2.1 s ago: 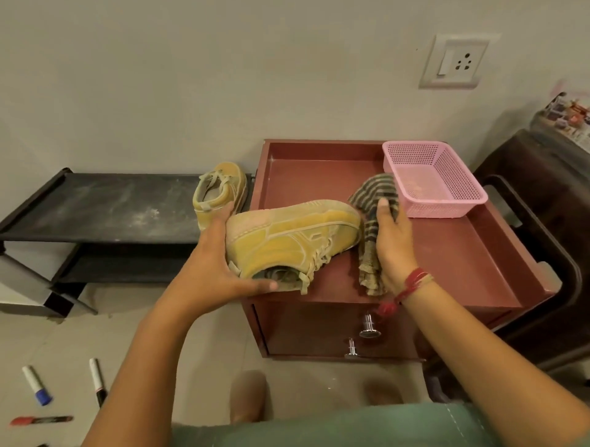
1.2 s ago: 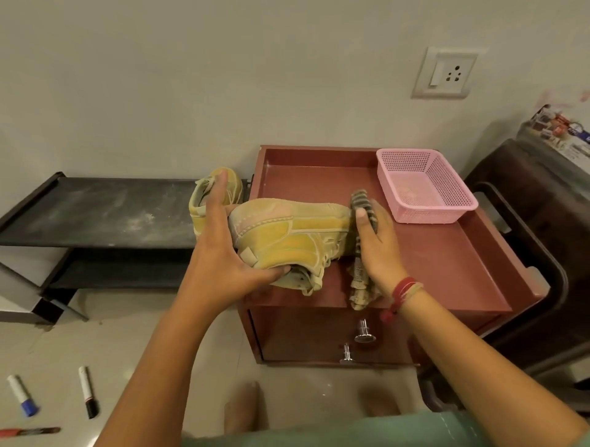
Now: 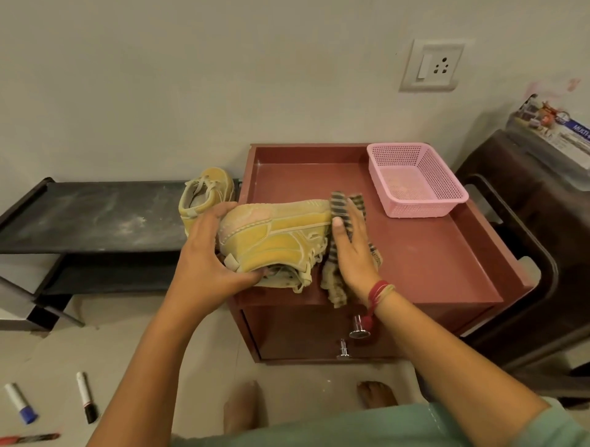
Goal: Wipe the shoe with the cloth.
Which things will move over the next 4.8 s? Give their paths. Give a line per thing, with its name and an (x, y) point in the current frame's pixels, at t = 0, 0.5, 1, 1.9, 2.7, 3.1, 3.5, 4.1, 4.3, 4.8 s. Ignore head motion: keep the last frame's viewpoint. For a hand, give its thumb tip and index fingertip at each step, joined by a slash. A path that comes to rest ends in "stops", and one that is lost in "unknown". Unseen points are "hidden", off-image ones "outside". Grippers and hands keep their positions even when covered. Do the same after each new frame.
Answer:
yellow sneaker: (277, 240) (275, 239) (278, 241) (282, 222) (325, 202) (311, 207) (316, 206) (312, 209) (294, 206) (256, 219)
checked cloth: (339, 244) (351, 242) (367, 208) (333, 258) (389, 217) (364, 219) (378, 223) (372, 236) (353, 244) (311, 250)
left hand: (268, 275)/(242, 203) (262, 274)/(241, 207) (256, 262)/(239, 200) (273, 196)/(251, 196) (355, 216)/(315, 139) (344, 225)/(322, 148) (336, 230)/(317, 152) (330, 234)/(306, 160) (316, 233)/(293, 165) (283, 254)/(245, 194)
right hand: (336, 215)/(336, 193) (350, 208)/(349, 194) (371, 187)/(369, 175) (334, 235)/(326, 208) (375, 171)/(354, 149) (342, 193)/(319, 184) (366, 167)/(338, 166) (368, 183)/(339, 173) (346, 205)/(318, 185) (302, 219)/(282, 194)

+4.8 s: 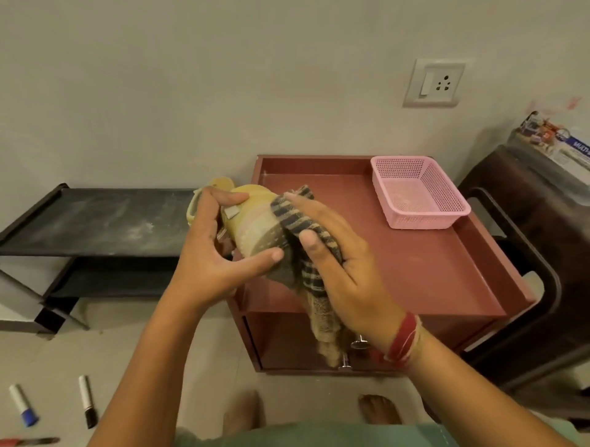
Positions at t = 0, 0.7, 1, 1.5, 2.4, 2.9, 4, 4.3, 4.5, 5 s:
yellow sneaker: (260, 228) (267, 237) (276, 237) (275, 239) (276, 245) (274, 241) (276, 241) (279, 238) (279, 244) (284, 241)
checked cloth: (312, 258) (289, 264) (285, 265) (307, 258) (341, 251) (313, 257) (317, 248) (330, 248) (341, 245) (345, 249)
left hand: (284, 261)/(250, 204) (279, 269)/(252, 199) (280, 278)/(254, 211) (278, 278)/(248, 210) (279, 271)/(247, 211) (281, 271)/(247, 214) (277, 280)/(256, 217) (275, 277)/(256, 213) (284, 275)/(260, 217) (294, 260)/(272, 226)
right hand: (303, 228)/(285, 204) (273, 275)/(258, 241) (273, 285)/(256, 258) (283, 265)/(271, 236) (314, 232)/(313, 213) (290, 270)/(279, 244) (293, 266)/(280, 236) (302, 269)/(291, 239) (324, 242)/(317, 220) (324, 244)/(316, 221)

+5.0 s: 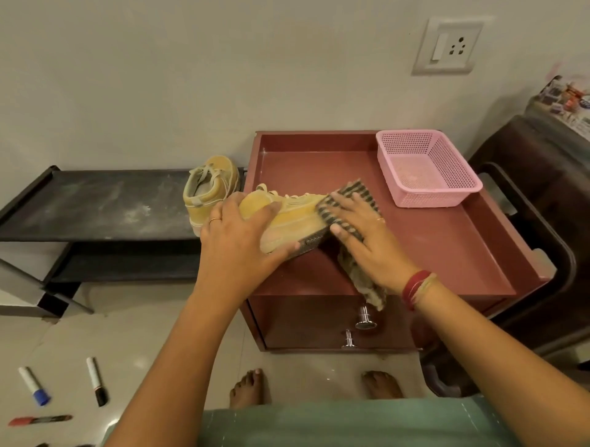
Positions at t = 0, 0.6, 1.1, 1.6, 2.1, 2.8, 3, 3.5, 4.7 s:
yellow sneaker: (288, 221) (284, 220) (289, 223) (287, 223) (292, 226) (289, 222) (288, 221) (276, 228) (265, 227)
checked cloth: (352, 229) (341, 239) (356, 255) (352, 247) (365, 261) (360, 245) (351, 239) (367, 227) (323, 234)
left hand: (299, 241)/(274, 205) (296, 250)/(265, 201) (299, 245)/(254, 192) (302, 242)/(261, 195) (297, 247)/(262, 198) (296, 251)/(263, 200) (299, 245)/(262, 200) (249, 257)/(247, 197) (254, 261)/(237, 187)
right hand: (330, 223)/(321, 199) (325, 230)/(313, 208) (340, 215)/(336, 197) (320, 259)/(303, 232) (358, 213)/(345, 206) (337, 237)/(327, 210) (318, 252)/(308, 218) (375, 183)/(361, 187) (288, 243)/(278, 207)

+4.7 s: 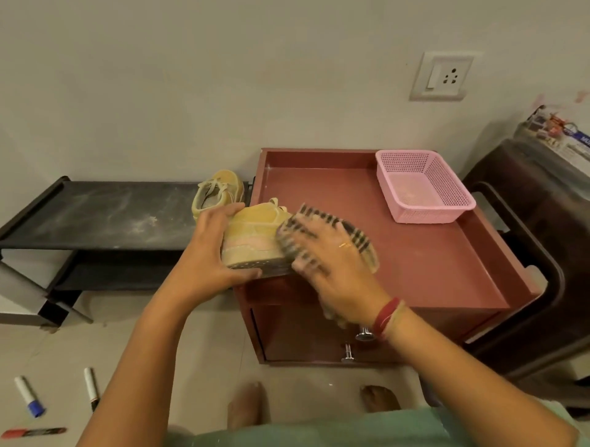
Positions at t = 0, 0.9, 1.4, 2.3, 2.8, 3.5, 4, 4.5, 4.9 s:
yellow sneaker: (272, 240) (286, 240) (288, 240) (300, 236) (303, 256) (303, 232) (294, 232) (278, 238) (293, 237)
checked cloth: (327, 247) (355, 259) (369, 261) (371, 274) (371, 289) (394, 207) (347, 240) (328, 228) (352, 250)
left hand: (261, 271)/(247, 201) (263, 272)/(245, 199) (264, 272)/(248, 199) (277, 269)/(270, 196) (304, 257)/(232, 181) (311, 258)/(247, 161) (309, 254)/(255, 164) (299, 257)/(253, 191) (290, 250)/(257, 205)
right hand: (295, 255)/(286, 221) (353, 238)/(346, 219) (370, 224)/(359, 227) (371, 232)/(362, 230) (356, 253)/(359, 235) (400, 167)/(389, 147) (329, 218)/(320, 199) (295, 214)/(285, 188) (341, 212)/(339, 200)

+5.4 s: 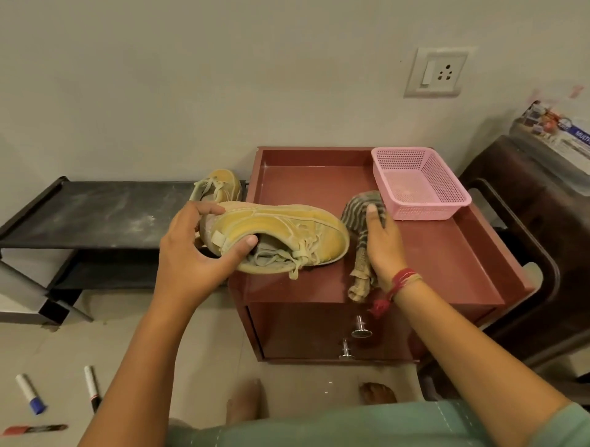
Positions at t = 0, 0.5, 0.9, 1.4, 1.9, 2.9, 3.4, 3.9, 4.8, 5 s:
yellow sneaker: (277, 238) (277, 238) (271, 237) (266, 233) (270, 238) (274, 229) (262, 225) (259, 222) (119, 190) (130, 195)
checked cloth: (363, 240) (348, 254) (342, 252) (338, 242) (351, 228) (354, 227) (326, 217) (383, 194) (359, 256) (354, 256)
left hand: (252, 238)/(224, 210) (244, 238)/(221, 210) (235, 233)/(216, 215) (251, 278)/(204, 192) (235, 268)/(214, 190) (251, 276)/(245, 208) (245, 274)/(234, 207) (243, 272)/(220, 203) (139, 239)/(83, 193) (147, 242)/(113, 200)
right hand: (370, 203)/(359, 209) (337, 219)/(341, 204) (333, 216)/(332, 206) (324, 217)/(326, 193) (361, 201)/(340, 212) (364, 201)/(353, 202) (330, 221)/(327, 193) (387, 171)/(381, 165) (287, 247)/(292, 248) (292, 263)/(298, 243)

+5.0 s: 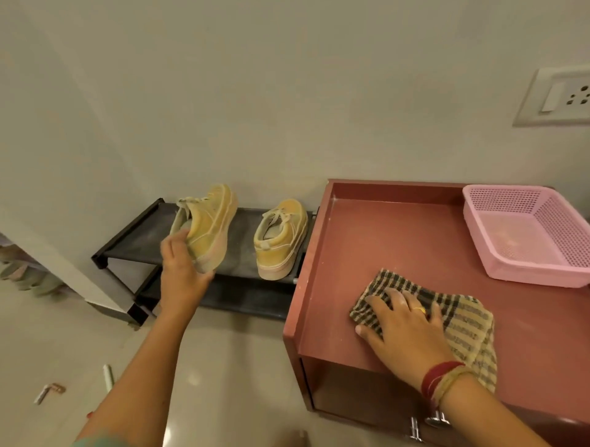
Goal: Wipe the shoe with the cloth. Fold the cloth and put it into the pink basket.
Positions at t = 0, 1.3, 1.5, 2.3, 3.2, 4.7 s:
yellow sneaker: (205, 226) (231, 230) stops
checked cloth: (435, 323) (418, 310) (441, 318) (404, 331) (416, 324) (518, 235)
left hand: (214, 270)/(190, 229) (345, 304)/(334, 273) (388, 306)/(357, 257) (380, 273)/(397, 262) (372, 286)/(374, 275) (508, 242)/(508, 213)
right hand: (355, 319)/(364, 293) (409, 305)/(403, 297) (444, 289)/(432, 278) (422, 299)/(402, 278) (443, 277)/(439, 269) (545, 244)/(529, 230)

